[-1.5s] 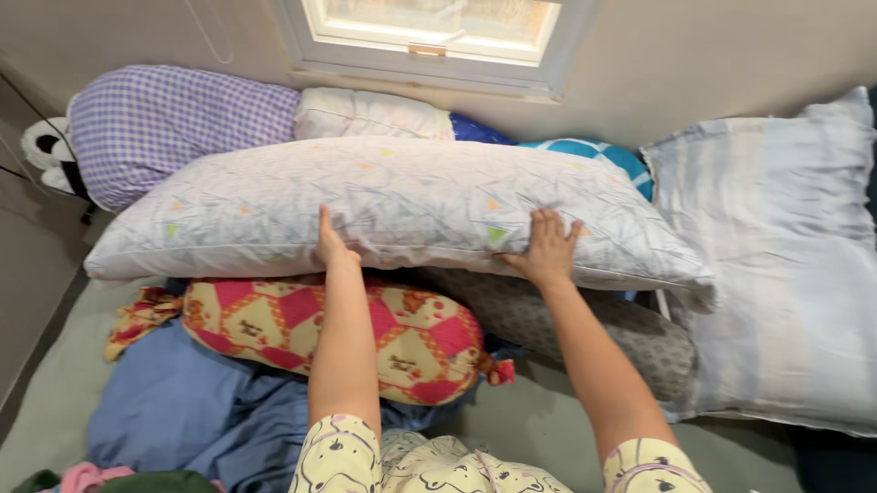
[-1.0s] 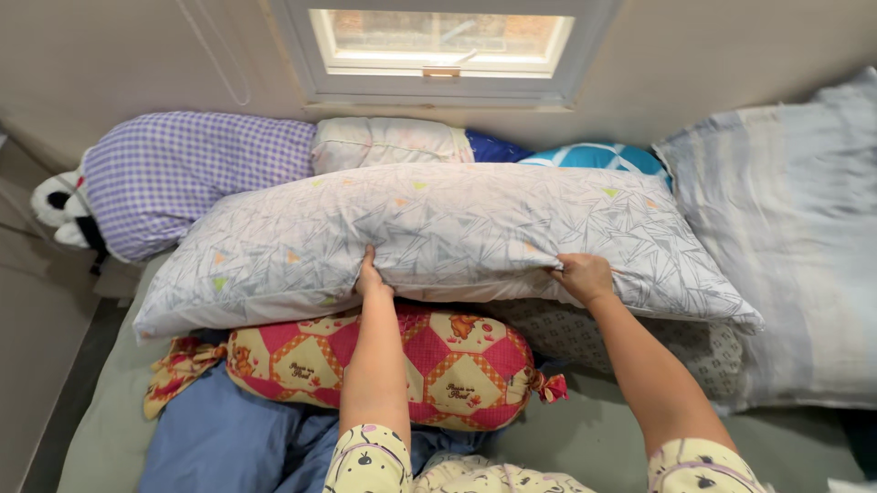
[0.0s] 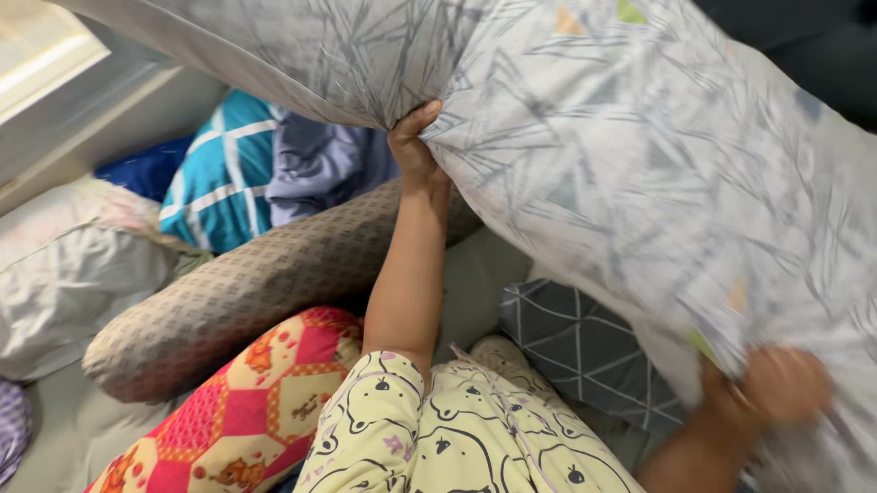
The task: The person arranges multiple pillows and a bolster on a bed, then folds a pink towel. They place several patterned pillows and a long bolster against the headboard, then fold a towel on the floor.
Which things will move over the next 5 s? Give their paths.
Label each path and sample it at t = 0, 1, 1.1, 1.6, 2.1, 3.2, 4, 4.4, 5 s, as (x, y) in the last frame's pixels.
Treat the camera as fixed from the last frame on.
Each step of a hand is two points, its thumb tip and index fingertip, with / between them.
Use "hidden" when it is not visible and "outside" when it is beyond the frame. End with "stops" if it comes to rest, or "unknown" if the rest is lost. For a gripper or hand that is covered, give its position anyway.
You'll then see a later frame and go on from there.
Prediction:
long white patterned body pillow: (575, 137) (563, 144) (349, 172) stops
gray patterned bolster: (281, 281) (281, 281) (281, 281) (279, 285) (321, 255) (387, 209) (360, 210) (348, 211) (348, 211)
light blue sheet: (322, 164) (322, 164) (322, 164) (322, 164) (322, 164) (316, 248) (231, 352) (228, 320) (142, 458)
left hand: (432, 115)/(428, 79) (392, 245)/(395, 267) (380, 241)/(386, 264) (367, 252)/(366, 259) (326, 280)/(329, 286) (333, 260)/(309, 264) outside (311, 276)/(293, 252) outside
right hand: (682, 319)/(713, 347) (473, 238)/(477, 203) (450, 249)/(447, 216) (448, 245)/(449, 210) (423, 229)/(409, 213) (406, 281)/(405, 244) (355, 265)/(362, 217) (367, 314)/(358, 270) (285, 303)/(276, 277)

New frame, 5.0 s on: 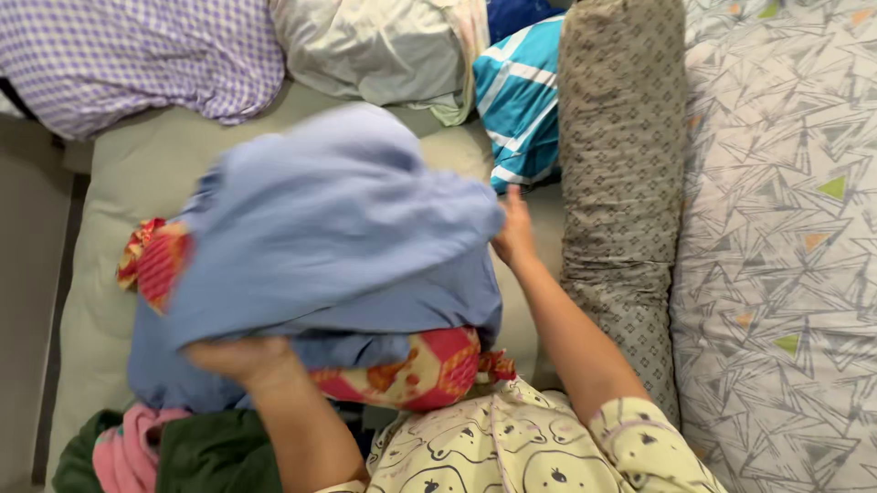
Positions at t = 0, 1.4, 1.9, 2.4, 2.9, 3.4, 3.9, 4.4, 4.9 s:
gray patterned bolster: (619, 219) (618, 202) (620, 200) (646, 385) stops
light blue sheet: (336, 226) (344, 155) stops
teal pillow with white lines: (523, 99) (522, 116) (517, 159) (511, 195) (488, 187) (776, 156) (723, 175) (687, 182) (687, 182)
left hand: (190, 322)/(203, 277) (521, 200)/(519, 206) (536, 301)/(526, 311) (495, 205)/(455, 185) (643, 334)/(626, 332) (766, 345)/(762, 321) (675, 311)/(664, 263) (728, 372)/(745, 341) (709, 455)/(756, 442)
right hand: (488, 223)/(502, 198) (598, 232)/(609, 212) (603, 230)/(626, 212) (559, 278)/(567, 272) (577, 263)/(572, 248) outside (718, 232)/(773, 199) (792, 357)/(823, 349) outside

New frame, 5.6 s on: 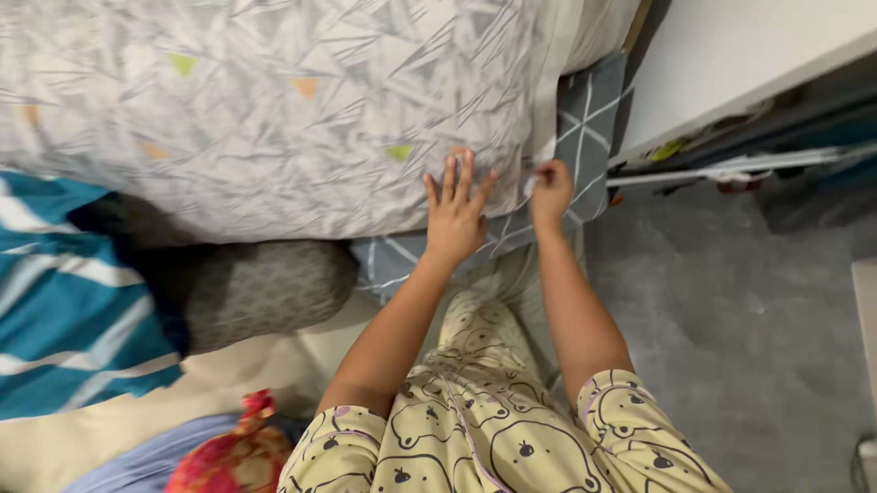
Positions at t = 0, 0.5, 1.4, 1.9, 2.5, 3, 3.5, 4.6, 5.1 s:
long white patterned body pillow: (233, 103) (302, 138) (289, 161) (288, 155) (287, 158) (292, 186) (321, 197) (364, 228) (364, 228)
gray pillow with white geometric lines: (507, 226) (506, 222) (566, 278) (541, 271) (516, 263) (516, 263) (512, 289) (458, 292) (462, 273)
left hand: (477, 222)/(489, 177) (484, 193)/(491, 180) (463, 179)/(456, 166) (465, 103)/(421, 56) (273, 237)/(287, 205) (272, 290)/(286, 274) (347, 197)/(319, 185) (359, 333)/(336, 325) (371, 329)/(360, 322)
right hand: (539, 174)/(538, 168) (507, 174)/(508, 147) (581, 247)/(588, 245) (515, 217)/(533, 200) (486, 165)/(505, 140) (476, 185)/(478, 188) (475, 268)/(494, 238) (566, 250)/(577, 232) (396, 374)/(371, 338)

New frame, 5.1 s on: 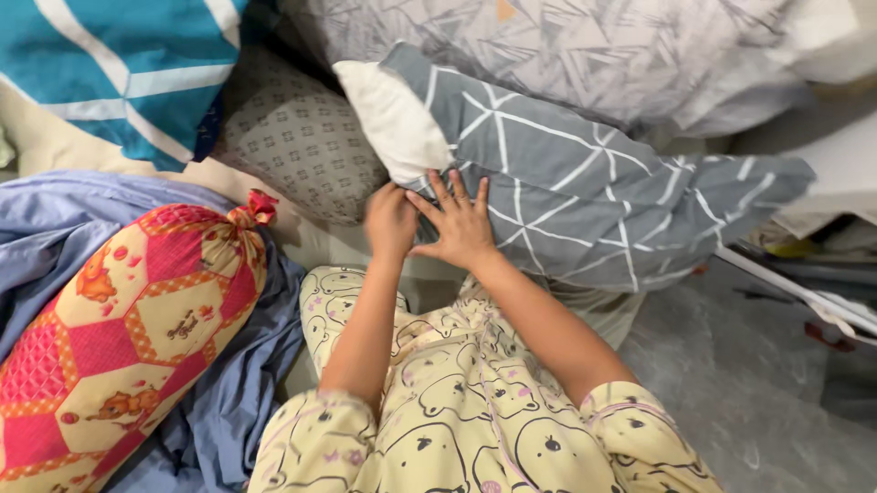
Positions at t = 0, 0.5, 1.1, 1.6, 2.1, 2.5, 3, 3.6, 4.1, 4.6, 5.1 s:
long white patterned body pillow: (507, 41) (507, 41) (507, 41) (507, 41) outside outside outside stops
teal pillow with white lines: (116, 62) (116, 62) (195, 11) outside stops
gray pillow with white geometric lines: (555, 185) (553, 177) (516, 156) stops
red and yellow cartoon bolster: (103, 342) (103, 342) (103, 342) (103, 342) (103, 342) (103, 342) (103, 342) (164, 334) (153, 379) (339, 337) (439, 393)
left hand: (410, 201)/(402, 188) (373, 139)/(376, 150) (128, 122)/(107, 148) (283, 24)/outside (531, 16)/outside (513, 27)/outside (312, 125)/(311, 121) (249, 263)/(210, 266) (287, 290)/(284, 286) (515, 341)/(510, 333) (581, 461)/(574, 458)
right hand: (412, 251)/(412, 196) (429, 185)/(427, 148) (218, 34)/(272, 14) outside outside outside outside (323, 258)/(292, 223) (303, 257)/(279, 221) (378, 280)/(373, 250) (476, 361)/(470, 313)

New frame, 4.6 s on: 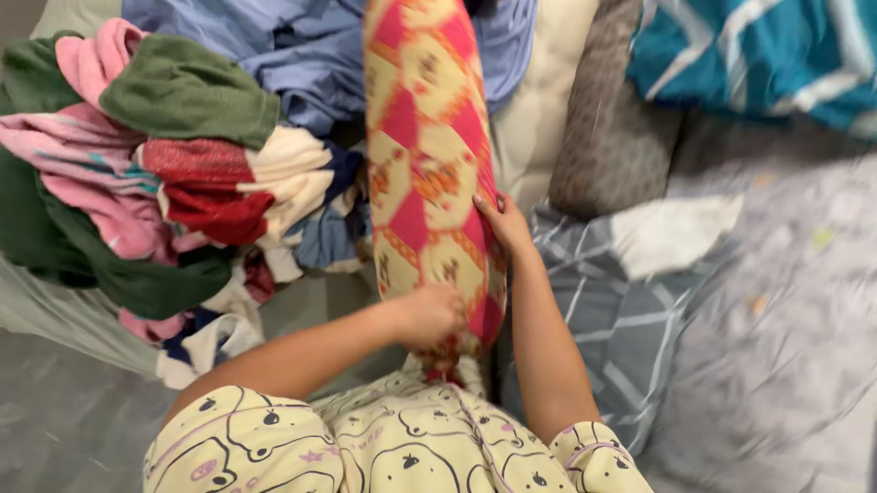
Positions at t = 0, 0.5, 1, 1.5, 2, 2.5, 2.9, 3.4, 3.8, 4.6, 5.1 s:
red and yellow cartoon bolster: (432, 164) (344, 303) (363, 293) outside outside outside outside outside outside outside hidden
red, cream and blue patchwork blanket: (254, 192) (254, 192) (254, 192) (254, 192) (254, 192) (254, 192) (254, 192) (254, 192) (254, 192) (254, 192) (260, 223)
left hand: (449, 335)/(455, 329) (321, 423)/(326, 414) (343, 317)/(329, 292) (370, 445)/(373, 409) (705, 490)/(659, 421) (624, 461)/(635, 414) (618, 444)/(607, 383) (739, 450)/(733, 402) outside (471, 369)/(459, 337) (167, 391)/(160, 367)
right hand: (480, 200)/(495, 196) (398, 303)/(437, 294) (393, 328)/(402, 315) outside/(508, 452) outside (639, 450)/(709, 448) (705, 471)/(782, 460) outside/(856, 469) outside (450, 397)/(469, 360) (183, 407)/(201, 361)

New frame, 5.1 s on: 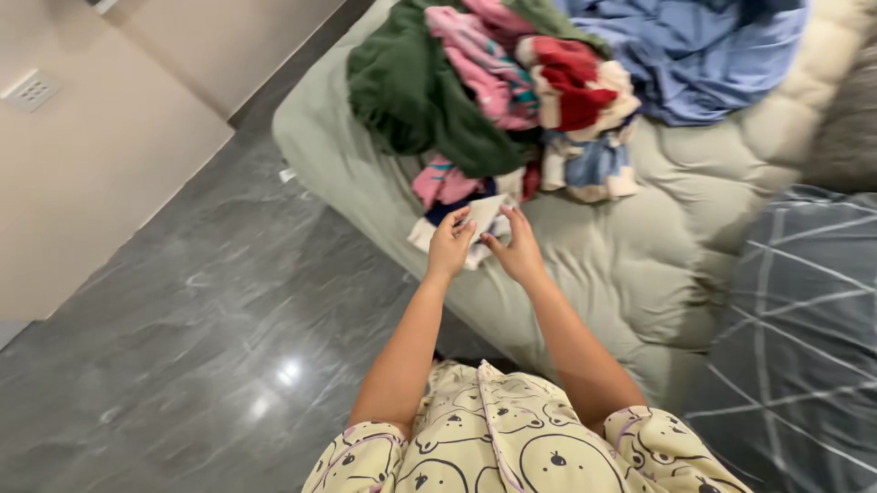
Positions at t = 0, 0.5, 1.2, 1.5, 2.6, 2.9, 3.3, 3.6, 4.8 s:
dark green blanket: (411, 96) (411, 96) (391, 50) (341, 10) (400, 114) stops
pink towel with teal pattern: (482, 62) (482, 62) (482, 62) outside (419, 38) outside (259, 28) (242, 6) (153, 150)
left hand: (472, 222)/(462, 207) (425, 174)/(410, 157) (387, 78)/(387, 72) outside (441, 47)/(426, 10) outside (256, 44)/(289, 36) (269, 48)/(301, 43) (104, 213)/(138, 175)
right hand: (482, 237)/(504, 206) (462, 152)/(495, 126) (411, 135)/(420, 123) (425, 111)/(445, 79) (407, 102)/(414, 91) (415, 70)/(457, 1) outside (213, 73)/(199, 50) (153, 241)/(158, 221)

